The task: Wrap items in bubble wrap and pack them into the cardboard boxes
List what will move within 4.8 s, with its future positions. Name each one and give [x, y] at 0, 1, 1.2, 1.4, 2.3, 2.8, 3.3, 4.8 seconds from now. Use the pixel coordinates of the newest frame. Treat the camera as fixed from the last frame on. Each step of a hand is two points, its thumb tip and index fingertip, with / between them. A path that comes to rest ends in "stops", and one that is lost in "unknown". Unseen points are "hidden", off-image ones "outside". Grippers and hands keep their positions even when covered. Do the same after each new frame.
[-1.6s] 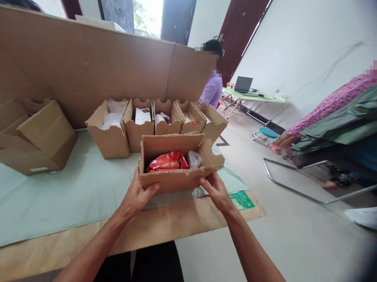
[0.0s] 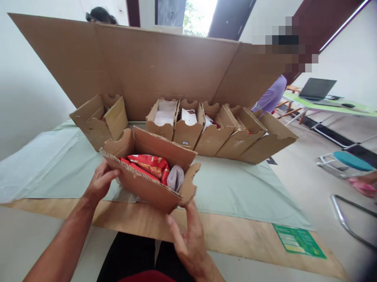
cardboard box with red snack packets: [151, 169] [133, 151] [132, 142] [132, 132] [133, 123] stops
cardboard box with red and white packets: [101, 120] [101, 120] [101, 120] [101, 120] [101, 120] [104, 123] [107, 142] [157, 147]
left hand: [122, 167]/[124, 159] [111, 163]/[122, 162] [113, 150]/[123, 151] [117, 153]/[120, 147] [130, 149]/[129, 144] [94, 129]/[98, 121] [115, 146]/[108, 148] [106, 152]/[127, 145]
right hand: [173, 217]/[179, 192] [142, 191]/[146, 163] [137, 178]/[145, 152] [144, 170]/[150, 153] [145, 175]/[139, 174] [145, 174]/[139, 173] [137, 187]/[134, 185] [174, 186]/[185, 166]

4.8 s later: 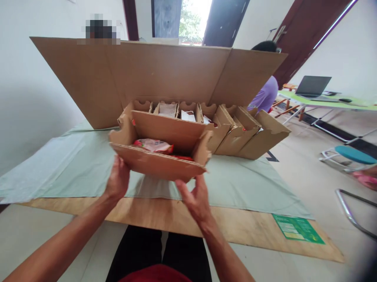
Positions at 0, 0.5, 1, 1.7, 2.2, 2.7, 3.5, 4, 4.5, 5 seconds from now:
cardboard box with red and white packets: [160, 147] [224, 152] stops
clear bubble wrap sheet: [38, 164] [38, 164] [38, 164] [38, 164] [39, 162] [122, 173] [131, 178] [143, 190] [162, 201] [145, 192]
left hand: [116, 152]/[133, 145] [184, 159]/[181, 149] [152, 208]/[154, 188] [83, 192]/[92, 186] [30, 175]/[32, 179] [129, 169]/[131, 176] [135, 196]/[140, 192] [134, 182]/[137, 178] [129, 174]/[127, 176] [114, 169]/[112, 171]
right hand: [177, 179]/[187, 162] [226, 175]/[231, 172] [227, 189]/[230, 185] [136, 196]/[131, 184] [134, 203]/[128, 192] [133, 209]/[139, 179] [163, 192]/[158, 194] [171, 185]/[168, 190] [205, 177]/[205, 176] [183, 179]/[180, 169]

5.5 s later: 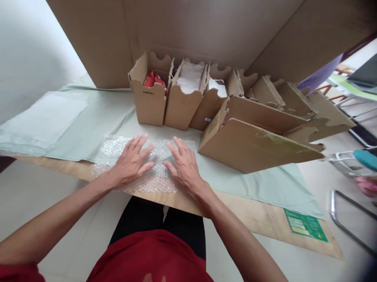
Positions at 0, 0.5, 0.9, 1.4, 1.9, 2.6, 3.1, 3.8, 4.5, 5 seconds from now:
clear bubble wrap sheet: [150, 164] [146, 164] [151, 165] [155, 169] [161, 181] [162, 175] [159, 172] [159, 175] [174, 173] [175, 178]
left hand: [151, 161]/[152, 146] [126, 157]/[124, 144] [126, 180]/[127, 161] [127, 185]/[131, 170] [112, 179]/[119, 177] [110, 171]/[106, 172] [113, 167]/[109, 168] [112, 166]/[103, 169] [134, 123]/[136, 120] [156, 159]/[161, 151]
right hand: [167, 161]/[167, 144] [164, 164]/[166, 150] [189, 188]/[186, 176] [196, 181]/[189, 182] [205, 207]/[200, 182] [210, 185]/[208, 191] [203, 175]/[202, 174] [200, 172]/[202, 175] [206, 200]/[204, 183] [182, 214]/[172, 209]

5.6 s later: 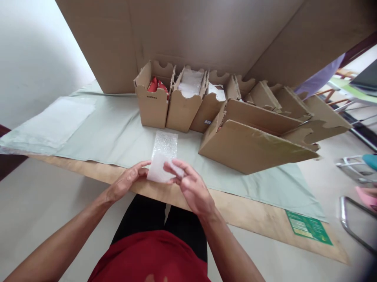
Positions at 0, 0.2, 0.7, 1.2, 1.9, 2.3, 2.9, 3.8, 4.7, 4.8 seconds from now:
clear bubble wrap sheet: [163, 158] [163, 156] [163, 155] [164, 154] [164, 157] [164, 162] [166, 161] [166, 167] [262, 202] [297, 201]
left hand: [139, 169]/[154, 162] [149, 169]/[147, 153] [152, 176]/[158, 165] [153, 176]/[158, 170] [153, 166]/[153, 155] [154, 173]/[156, 170] [159, 156]/[158, 157] [166, 169]/[167, 163] [234, 140]/[252, 119] [232, 137]/[246, 129]
right hand: [181, 178]/[173, 162] [170, 157]/[171, 144] [168, 159]/[173, 143] [168, 178]/[160, 174] [168, 174]/[165, 166] [167, 173]/[162, 170] [175, 162]/[172, 155] [172, 172]/[167, 173] [270, 193]/[264, 196] [310, 192]/[299, 192]

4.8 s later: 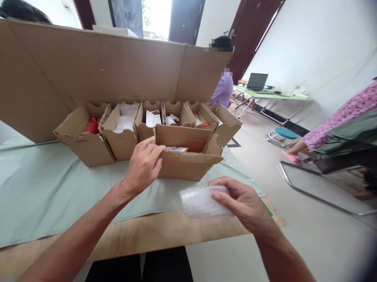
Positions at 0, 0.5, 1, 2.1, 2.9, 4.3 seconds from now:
cardboard box with red and white packets: [186, 153] [182, 153] [184, 153] [183, 153] [163, 159] [142, 170]
clear bubble wrap sheet: [203, 201] [198, 139] hidden [196, 149] stops
left hand: [158, 157]/[167, 148] [155, 166]/[165, 164] [154, 168]/[164, 167] [163, 159]/[156, 145] [130, 184]/[131, 171] [112, 199]/[101, 176]
right hand: [211, 189]/[211, 189] [207, 139]/[204, 140] [189, 145]/[189, 147] [204, 164]/[208, 151] [191, 180]/[192, 162] [174, 198]/[185, 176]

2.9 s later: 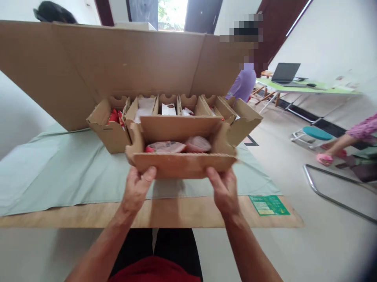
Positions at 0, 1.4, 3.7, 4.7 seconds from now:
cardboard box with red and white packets: [180, 149] [159, 158] [61, 158] [86, 124]
left hand: [152, 166]/[150, 157] [134, 180]/[124, 161] [36, 174]/[48, 163] [87, 143]/[83, 135]
right hand: [207, 167]/[208, 152] [188, 185]/[199, 167] [111, 181]/[110, 164] [106, 166]/[103, 152]

